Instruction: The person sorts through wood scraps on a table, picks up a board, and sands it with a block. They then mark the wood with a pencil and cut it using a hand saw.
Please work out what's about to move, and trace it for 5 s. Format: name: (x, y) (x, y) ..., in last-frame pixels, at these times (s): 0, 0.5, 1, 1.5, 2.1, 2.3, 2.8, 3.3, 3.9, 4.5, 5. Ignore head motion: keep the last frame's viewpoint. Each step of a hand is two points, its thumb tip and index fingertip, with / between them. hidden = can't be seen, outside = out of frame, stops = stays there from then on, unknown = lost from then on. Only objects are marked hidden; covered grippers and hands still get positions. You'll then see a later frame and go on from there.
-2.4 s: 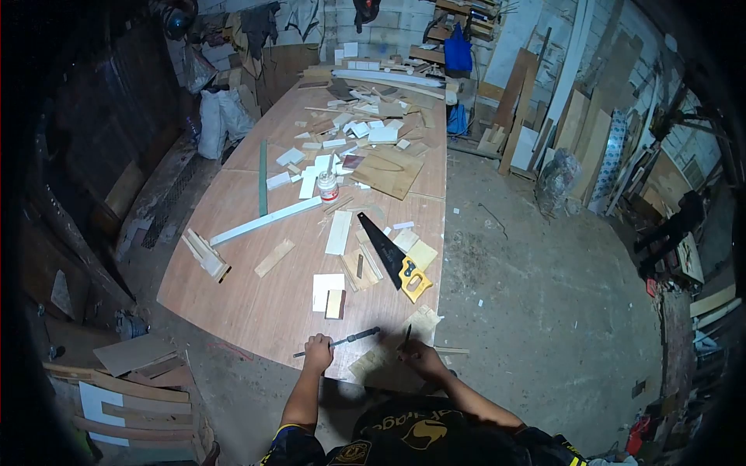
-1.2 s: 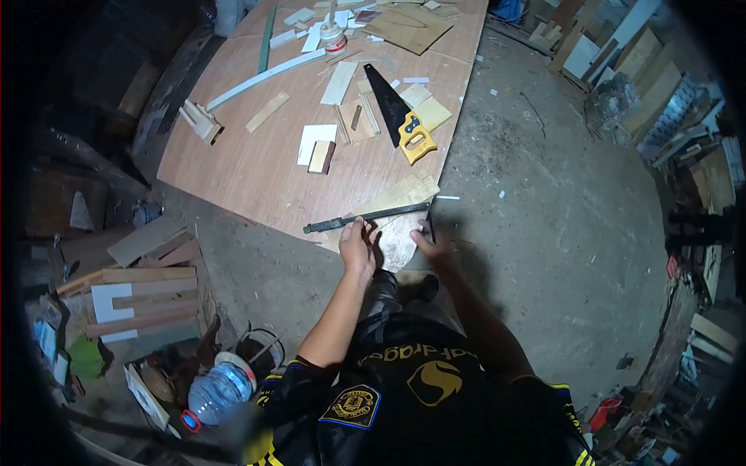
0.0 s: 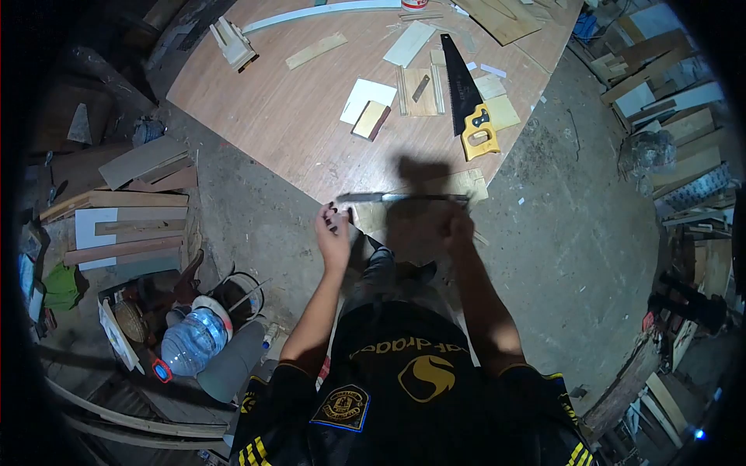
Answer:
thin dark saw blade with taped handle: (402, 197) (497, 197) (491, 191) (412, 133) (397, 131) stops
dark pencil: hidden (548, 238) (550, 214) (534, 202) (515, 189) (500, 192) (492, 189) (493, 188) (492, 189) (493, 192) (516, 171)
left hand: (349, 216)/(330, 205) (423, 198)/(379, 175) (435, 196)/(381, 173) unknown
right hand: (452, 200)/(454, 217) (541, 224)/(534, 247) (538, 205)/(536, 215) (454, 124)/(456, 136) (501, 188)/(506, 185) (489, 193)/(489, 190) (474, 193)/(480, 191) (477, 194)/(483, 191) (475, 196)/(481, 194) (479, 195)/(484, 195) (495, 168)/(503, 180)

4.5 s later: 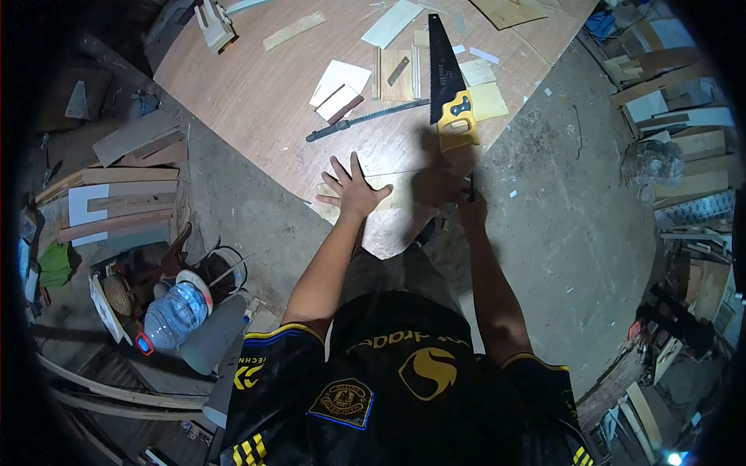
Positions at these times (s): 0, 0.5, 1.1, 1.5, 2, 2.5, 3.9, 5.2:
dark pencil: (471, 186) (498, 167) (485, 191) (483, 189) (484, 191) (480, 188) (406, 141) (406, 141)
left hand: (391, 192)/(352, 154) (372, 205)/(347, 169) (359, 212)/(348, 170) (361, 200)/(336, 169) (393, 196)/(362, 163) (399, 194)/(364, 159) (389, 196)/(359, 157) (387, 193)/(357, 155)
right hand: (453, 189)/(461, 189) (472, 162)/(481, 175) (461, 198)/(471, 202) (460, 193)/(468, 196) (459, 196)/(467, 197) (461, 194)/(473, 197) (397, 196)/(436, 164) (397, 193)/(433, 159)

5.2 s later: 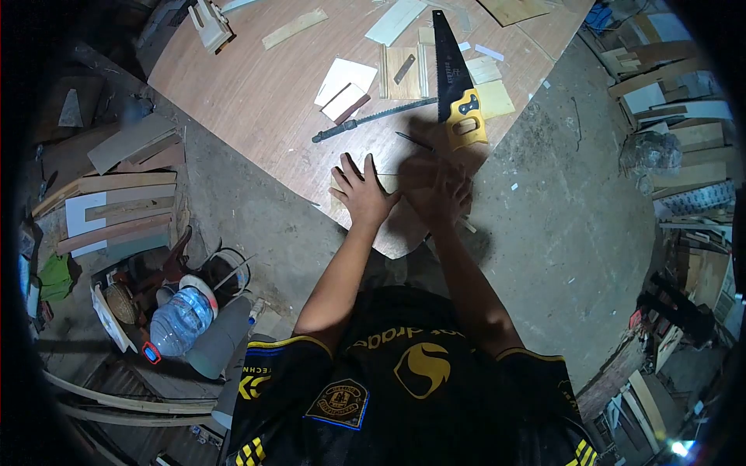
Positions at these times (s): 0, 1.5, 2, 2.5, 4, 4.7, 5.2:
right hand: (407, 193)/(443, 158) (405, 193)/(443, 158) (406, 193)/(443, 158) (405, 192)/(444, 155) (401, 192)/(443, 155) (422, 150)/(424, 130) (414, 156)/(415, 137)

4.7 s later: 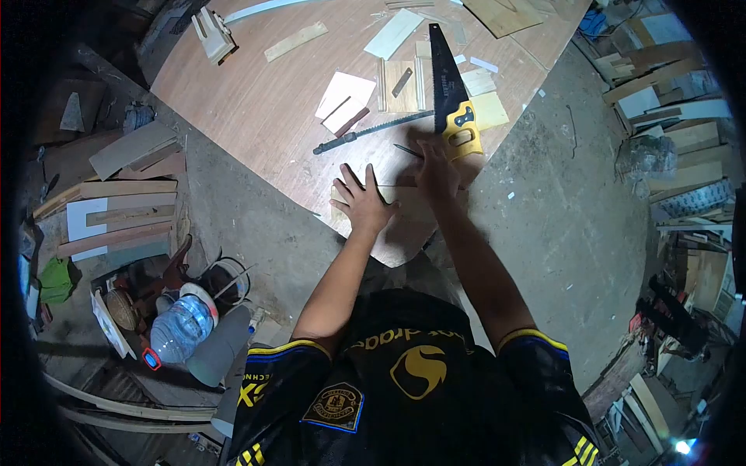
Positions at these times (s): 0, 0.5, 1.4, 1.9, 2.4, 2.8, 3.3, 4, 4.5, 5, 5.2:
dark pencil: (408, 151) (411, 149) (414, 210) (412, 212) (410, 213) (409, 217) (409, 216) (418, 213) (432, 206) (415, 197) (418, 196)
right hand: (419, 162)/(421, 142) (412, 168)/(412, 149) (411, 212)/(416, 208) (410, 215)/(413, 209) (408, 215)/(411, 211) (405, 215)/(408, 211) (405, 215)/(407, 211) (413, 216)/(416, 210) (426, 204)/(427, 201) (403, 197)/(405, 190) (403, 192)/(405, 187)

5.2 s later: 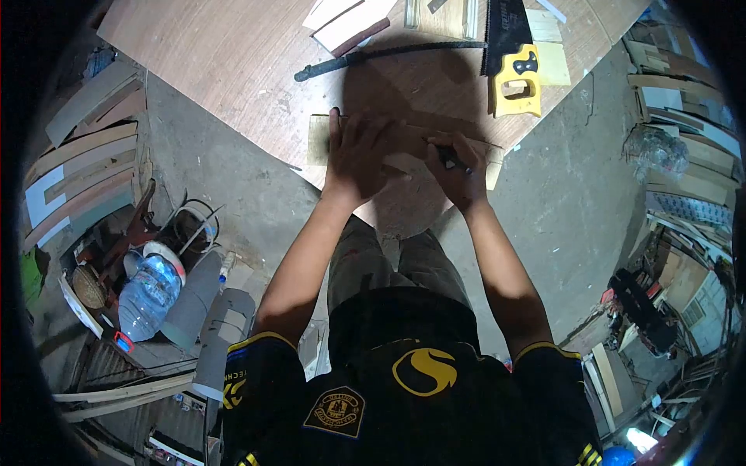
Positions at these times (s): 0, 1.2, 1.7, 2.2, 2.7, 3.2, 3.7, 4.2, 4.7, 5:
right hand: (428, 149)/(432, 142) (422, 165)/(425, 156) (422, 160)/(424, 151) (425, 150)/(428, 143) (427, 144)/(432, 138) (429, 139)/(433, 134) (430, 138)/(435, 132) (426, 147)/(430, 142) (427, 139)/(432, 130) (428, 137)/(433, 127)

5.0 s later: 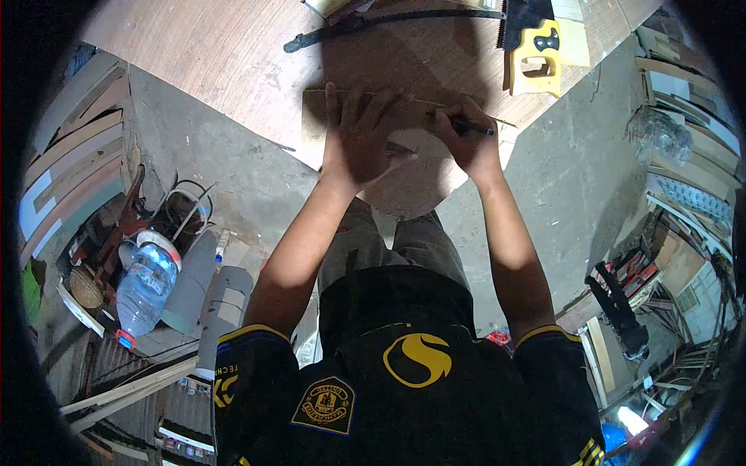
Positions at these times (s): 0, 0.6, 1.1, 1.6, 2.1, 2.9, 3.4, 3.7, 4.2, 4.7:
dark pencil: (466, 125) (457, 141) (450, 159) (457, 150) (459, 151) (449, 159) (479, 79) (395, 68) stops
light rectangular wooden board: (409, 116) (409, 116) (409, 116) (409, 116) (409, 116) (409, 116) (409, 116) (411, 126) (399, 140) (449, 168)
hand saw with yellow handle: (529, 26) (529, 26) (529, 26) (529, 26) (529, 26) (529, 26) (529, 26) (535, 11) (525, 10) (669, 202)
left hand: (413, 156)/(405, 100) (412, 155)/(407, 98) (410, 154)/(410, 96) (409, 154)/(409, 97) (411, 153)/(410, 95) (409, 153)/(408, 97) (402, 153)/(401, 90) (397, 156)/(399, 96) (387, 178)/(398, 112) (439, 195)/(480, 148)
right hand: (437, 113)/(443, 103) (430, 137)/(437, 134) (427, 154)/(435, 148) (429, 141)/(434, 137) (429, 143)/(437, 137) (426, 152)/(434, 145) (447, 72)/(446, 82) (534, 70)/(564, 75) (522, 64)/(530, 80) (632, 276)/(631, 277)

